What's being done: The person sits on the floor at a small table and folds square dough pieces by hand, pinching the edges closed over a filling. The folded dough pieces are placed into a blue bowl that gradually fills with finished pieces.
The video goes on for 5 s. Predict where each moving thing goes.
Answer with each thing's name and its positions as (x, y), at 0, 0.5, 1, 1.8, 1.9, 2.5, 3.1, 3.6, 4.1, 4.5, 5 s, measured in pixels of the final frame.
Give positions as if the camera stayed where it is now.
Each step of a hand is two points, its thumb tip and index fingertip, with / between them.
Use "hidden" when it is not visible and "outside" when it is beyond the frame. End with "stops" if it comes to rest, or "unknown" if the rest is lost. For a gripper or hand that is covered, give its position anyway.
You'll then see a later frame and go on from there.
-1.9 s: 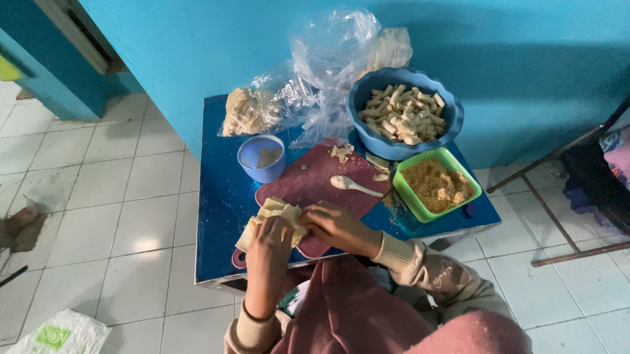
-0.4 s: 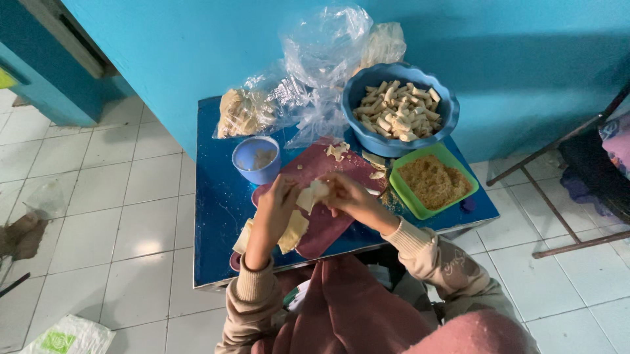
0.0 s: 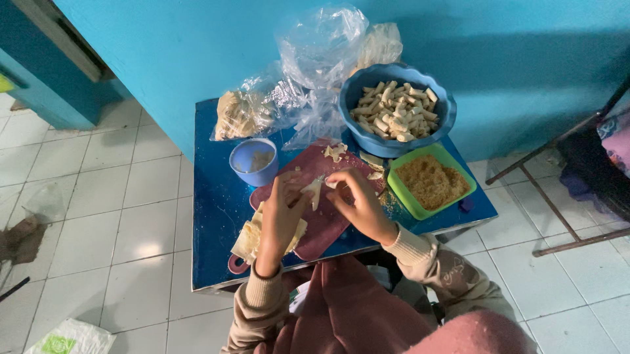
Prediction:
thin square dough wrapper: (314, 191) (321, 196) (325, 200) (329, 203) (333, 199) (336, 187) (330, 201) (324, 207) (330, 203) (325, 204) (330, 204)
thin square dough wrapper: (312, 195) (322, 203) (322, 209) (311, 207) (303, 208) (277, 212) (280, 217) stops
white plastic spoon: (342, 183) (342, 183) (342, 183) (342, 183) (342, 183) (340, 182) (339, 181) (331, 194) (339, 178) (330, 192) (347, 179)
left hand: (310, 196)/(299, 177) (317, 202)/(309, 188) (318, 203)/(317, 195) (293, 206)/(291, 199) (285, 207)/(281, 201) (261, 213)/(259, 207) (334, 217)/(332, 206) (333, 223)/(334, 213) (332, 222)/(333, 214) (333, 224)/(334, 212) (325, 227)/(330, 214)
right hand: (332, 197)/(332, 179) (333, 197)/(326, 189) (330, 195)/(329, 188) (343, 193)/(339, 192) (347, 187)/(342, 190) (332, 193)/(335, 186) (349, 187)/(346, 176) (337, 206)/(330, 197) (344, 188)/(342, 178) (342, 206)/(333, 197) (357, 203)/(348, 192)

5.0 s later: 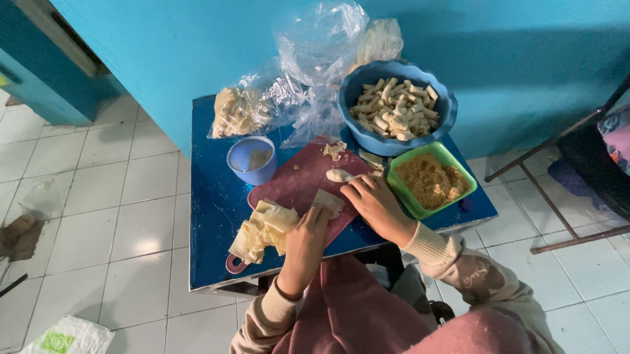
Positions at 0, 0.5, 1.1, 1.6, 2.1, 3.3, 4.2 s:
left hand: (323, 226)/(329, 212) (314, 216)/(310, 205) (316, 214)/(309, 204) (322, 217)/(308, 198) (320, 215)/(308, 198) (326, 214)/(318, 205) (326, 210)/(315, 205)
right hand: (356, 202)/(347, 191) (414, 188)/(418, 187) (414, 171)/(420, 177) (323, 207)/(327, 204) (326, 210)/(323, 204) (334, 211)/(328, 204) (331, 206)/(328, 201)

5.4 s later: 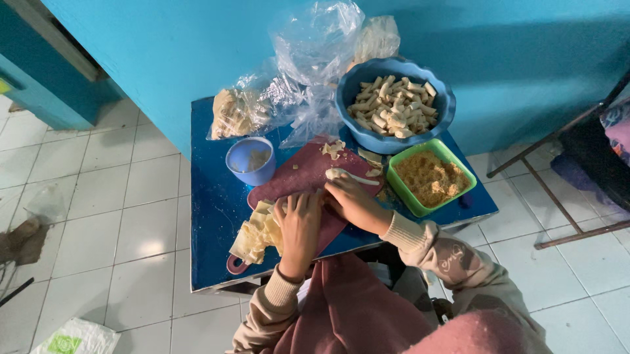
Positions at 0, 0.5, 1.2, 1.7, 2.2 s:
left hand: (319, 205)/(316, 192) (318, 204)/(315, 195) (312, 216)/(313, 193) (283, 212)/(281, 205) (302, 218)/(296, 205)
right hand: (329, 200)/(327, 188) (334, 205)/(328, 192) (333, 214)/(322, 194) (324, 206)/(325, 199) (363, 163)/(357, 144)

